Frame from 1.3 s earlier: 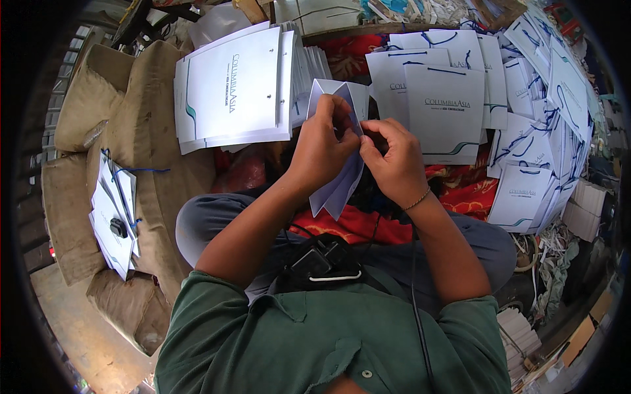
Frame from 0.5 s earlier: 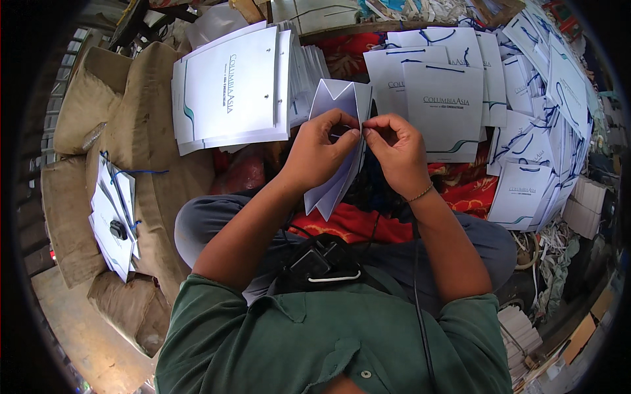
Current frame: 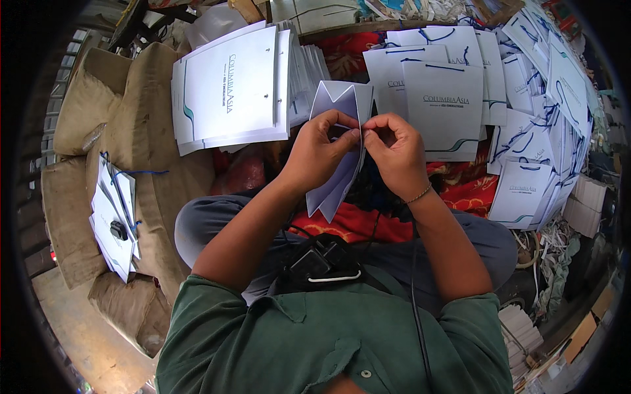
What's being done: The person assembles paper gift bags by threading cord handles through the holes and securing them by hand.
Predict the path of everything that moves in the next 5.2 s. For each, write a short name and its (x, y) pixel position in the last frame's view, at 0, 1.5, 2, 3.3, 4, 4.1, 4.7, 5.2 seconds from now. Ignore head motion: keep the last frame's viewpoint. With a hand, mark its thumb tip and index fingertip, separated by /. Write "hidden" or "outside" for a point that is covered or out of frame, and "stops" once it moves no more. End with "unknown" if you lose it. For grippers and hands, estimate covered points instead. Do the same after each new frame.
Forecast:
white paper gift bag: (340, 148) (359, 140) (323, 133) (334, 146) (333, 145) (332, 146) (341, 142) (336, 111)
blue cord handle: hidden (333, 108) (361, 131) (363, 131) (365, 124) (384, 122) (334, 114) (344, 91)
left hand: (356, 133)/(355, 129) (328, 105)/(328, 99) (359, 129)/(351, 108) (359, 126)/(355, 120) (361, 128)/(357, 126) (367, 132)/(369, 123) (300, 95)/(307, 66) (343, 160)/(344, 106)
right hand: (365, 132)/(365, 129) (377, 125)/(380, 104) (370, 131)/(369, 124) (369, 131)/(369, 124) (372, 130)/(376, 125) (386, 124)/(389, 119) (354, 134)/(363, 109) (372, 119)/(367, 114)

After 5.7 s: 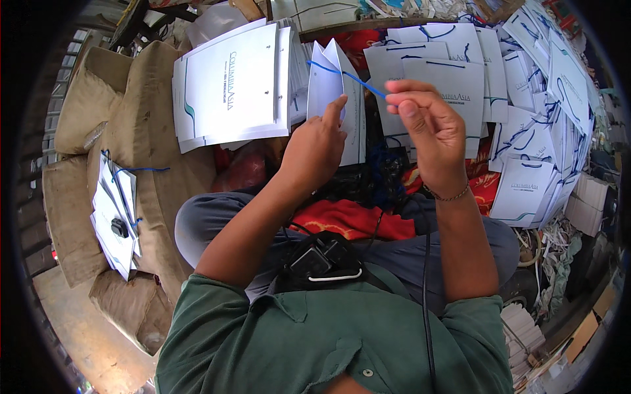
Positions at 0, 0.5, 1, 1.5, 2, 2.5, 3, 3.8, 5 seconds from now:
blue cord handle: (348, 75) (347, 78) (349, 77) (348, 78) (347, 81) (353, 81) (345, 83) (338, 84) (334, 83)
left hand: (336, 136)/(341, 95) (345, 139)/(346, 114) (345, 137)/(346, 117) (348, 139)/(349, 119) (347, 134)/(352, 120) (352, 139)/(350, 129) (353, 133)/(350, 124) (348, 133)/(339, 132) (347, 129)/(341, 122)
right hand: (402, 101)/(395, 87) (357, 132)/(354, 126) (359, 131)/(360, 127) (357, 129)/(360, 127) (358, 132)/(360, 131) (361, 136)/(371, 120) (367, 130)/(376, 104) (360, 136)/(364, 108) (360, 135)/(362, 107)

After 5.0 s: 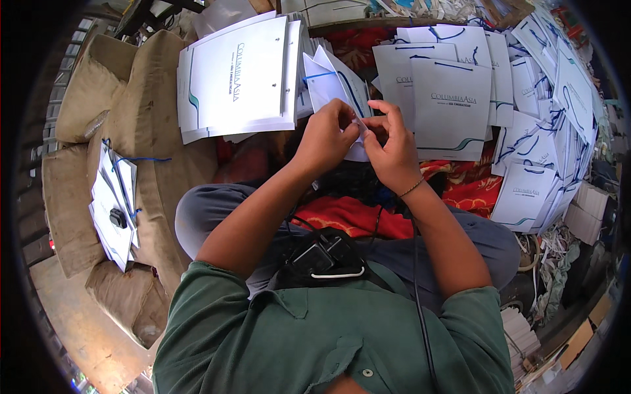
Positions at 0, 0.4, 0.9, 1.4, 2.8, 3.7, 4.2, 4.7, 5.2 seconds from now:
blue cord handle: (343, 79) (343, 78) (345, 79) (355, 78) (358, 81) (352, 79) (355, 76) stops
left hand: (354, 126)/(347, 118) (354, 124)/(344, 105) (354, 125)/(345, 108) (360, 129)/(359, 116) (361, 131)/(361, 122) (362, 127)/(357, 116) (360, 126)/(357, 123) (354, 127)/(352, 100) (356, 128)/(357, 111)
right hand: (367, 133)/(371, 104) (366, 134)/(372, 103) (362, 136)/(368, 105) (367, 128)/(377, 105) (368, 132)/(379, 111) (370, 127)/(376, 113) (365, 128)/(372, 112) (371, 126)/(373, 122) (368, 128)/(370, 125)

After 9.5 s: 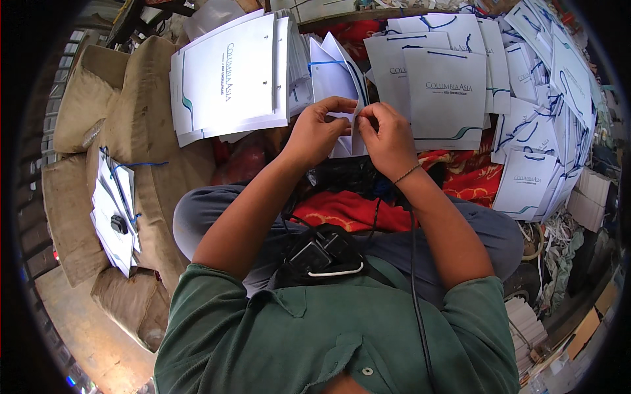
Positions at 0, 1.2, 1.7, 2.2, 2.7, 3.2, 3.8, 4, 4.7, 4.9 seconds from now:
blue cord handle: (351, 71) (343, 70) (342, 71) (343, 70) (343, 70) (339, 70) (329, 68) (328, 65) (333, 66) (340, 63)
metal threading tool with blue cord: hidden hidden hidden hidden hidden hidden hidden hidden (406, 146) (419, 135)
left hand: (350, 120)/(354, 105) (352, 116)/(346, 115) (351, 116)/(344, 116) (348, 115)/(340, 113) (350, 115)/(344, 112) (344, 115)/(327, 113) (314, 105)/(305, 102) (310, 101)/(305, 95) (318, 102)/(315, 96) (325, 103)/(322, 95)
right hand: (361, 120)/(364, 118) (364, 117)/(360, 115) (360, 120)/(357, 116) (362, 118)/(360, 113) (362, 118)/(359, 112) (389, 105)/(341, 110) (444, 80)/(429, 78) (419, 120)/(413, 123) (408, 152)/(415, 150) (419, 142)/(428, 146)

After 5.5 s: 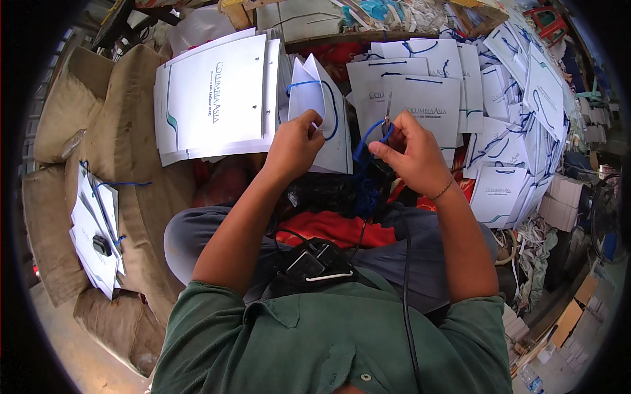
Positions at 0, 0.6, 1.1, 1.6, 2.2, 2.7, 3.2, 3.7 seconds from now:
blue cord handle: (327, 87) (335, 92) (340, 95) (342, 98) (342, 97) (337, 96) (334, 92) (339, 96)
metal threading tool with blue cord: (385, 123) (348, 137) (340, 143) (337, 144) (341, 143) (352, 138) (340, 161) hidden
left hand: (318, 133)/(315, 124) (324, 137)/(320, 127) (327, 143)/(325, 133) (329, 147)/(327, 135) (328, 144)/(327, 138) (331, 138)/(329, 140) (308, 106)/(314, 109) (346, 133)/(337, 114)
right hand: (376, 146)/(391, 134) (346, 147)/(351, 148) (343, 149)/(347, 154) (342, 151)/(346, 155) (347, 149)/(349, 152) (353, 146)/(349, 154) (342, 174)/(341, 186) (353, 147)/(350, 140)

